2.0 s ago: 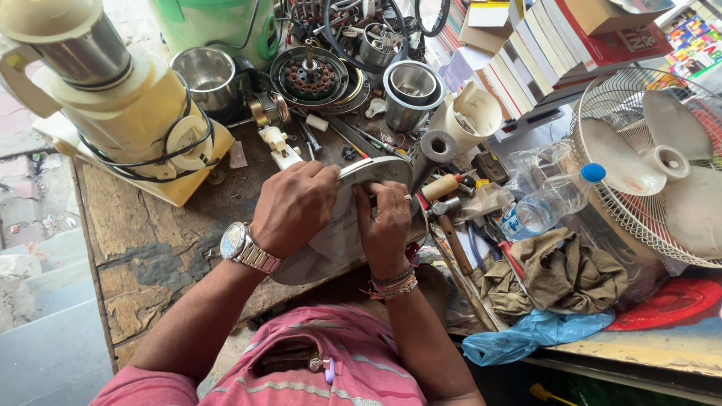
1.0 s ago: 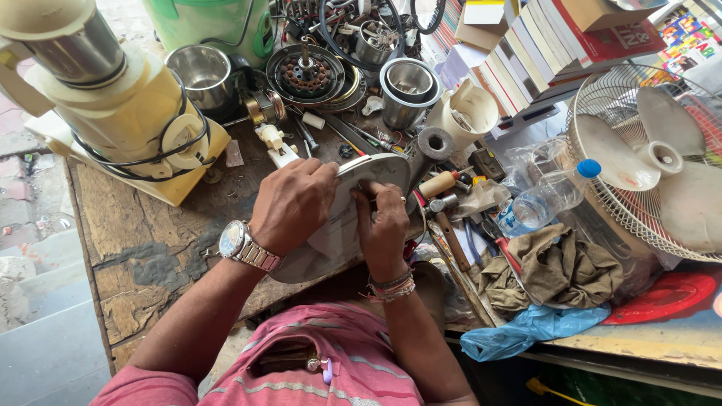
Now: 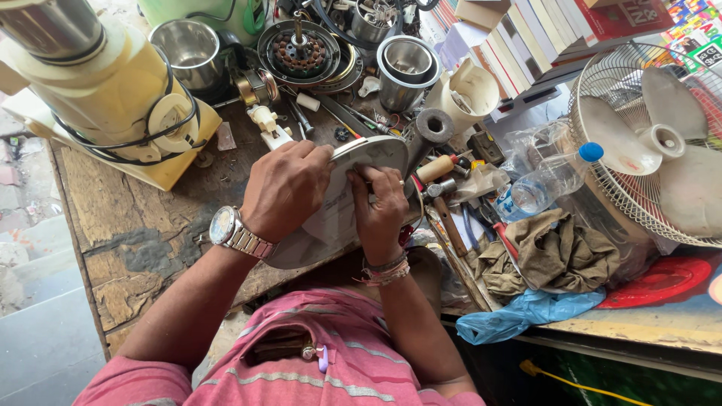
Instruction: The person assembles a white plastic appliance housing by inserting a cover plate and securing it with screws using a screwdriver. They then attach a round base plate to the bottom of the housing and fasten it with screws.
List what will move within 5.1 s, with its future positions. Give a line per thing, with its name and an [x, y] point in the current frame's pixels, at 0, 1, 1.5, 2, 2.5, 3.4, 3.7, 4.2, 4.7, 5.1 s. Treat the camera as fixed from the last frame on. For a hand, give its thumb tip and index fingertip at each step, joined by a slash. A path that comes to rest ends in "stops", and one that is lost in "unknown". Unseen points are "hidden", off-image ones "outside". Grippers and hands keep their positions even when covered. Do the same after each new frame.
white plastic appliance housing with grey underside and cover plate: [336, 204] [327, 198] [325, 199] [323, 199] [322, 200] [339, 200] [342, 201] [263, 124] [292, 117] [309, 130]
left hand: [327, 167]/[324, 162] [305, 201]/[304, 162] [306, 199]/[305, 159] [303, 199]/[303, 159] [301, 201]/[303, 160] [312, 201]/[310, 162] [317, 197]/[310, 164] [215, 76]/[195, 43] [249, 52]/[225, 10] [277, 46]/[275, 18]
right hand: [353, 172]/[360, 167] [327, 199]/[331, 188] [317, 195]/[322, 182] [317, 192]/[323, 186] [312, 193]/[324, 190] [368, 199]/[382, 203] [454, 209]/[461, 210] [400, 199]/[404, 196] [307, 210]/[310, 195] [375, 227]/[380, 217]

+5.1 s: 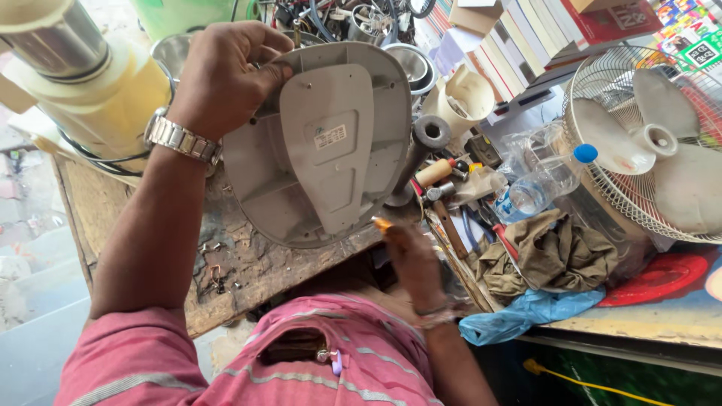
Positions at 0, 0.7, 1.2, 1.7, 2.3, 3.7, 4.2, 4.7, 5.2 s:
orange-handled screwdriver: [385, 226] [447, 130] [455, 113] [459, 72] [447, 54] [442, 94] [440, 89] [439, 91] [439, 78]
left hand: [290, 70]/[287, 44] [296, 56]/[300, 31] [300, 58]/[305, 34] stops
right hand: [387, 238]/[392, 228] [463, 146]/[540, 119] [471, 131]/[547, 101] [464, 69]/[547, 3] [468, 54]/[522, 4] [450, 106]/[525, 43] [442, 98]/[517, 44] [435, 94]/[523, 36] [443, 95]/[508, 37]

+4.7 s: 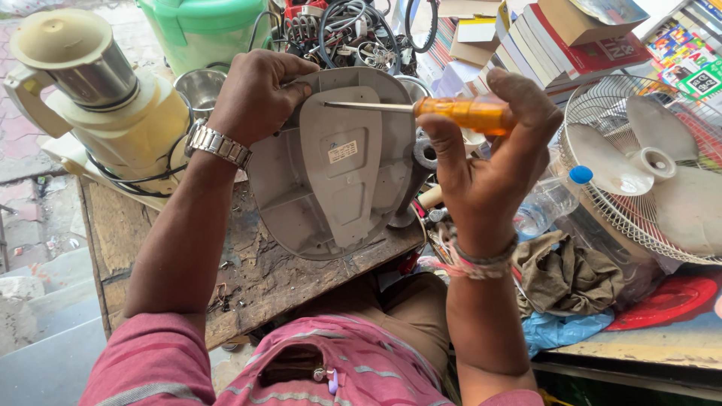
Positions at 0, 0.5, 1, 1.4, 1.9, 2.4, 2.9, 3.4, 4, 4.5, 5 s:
orange-handled screwdriver: [429, 111] [429, 99] [426, 104] [427, 112] [422, 109] [425, 114] [426, 113] [417, 121] [413, 111] stops
left hand: [308, 83]/[315, 61] [307, 84]/[315, 61] [308, 85]/[309, 67] [313, 88]/[297, 74] [309, 87]/[300, 60] [310, 88]/[301, 58] [312, 87]/[302, 54] [309, 87]/[298, 53] [307, 86]/[296, 49] [308, 89]/[300, 52] [311, 91]/[302, 54]
right hand: [426, 114]/[499, 64] [432, 114]/[486, 65] [425, 122]/[491, 67] [423, 115]/[486, 70] [420, 118]/[481, 67] [426, 132]/[485, 86] [428, 124]/[489, 83] [410, 125]/[480, 78] [419, 125]/[480, 89] [424, 128]/[478, 87] [423, 130]/[474, 92]

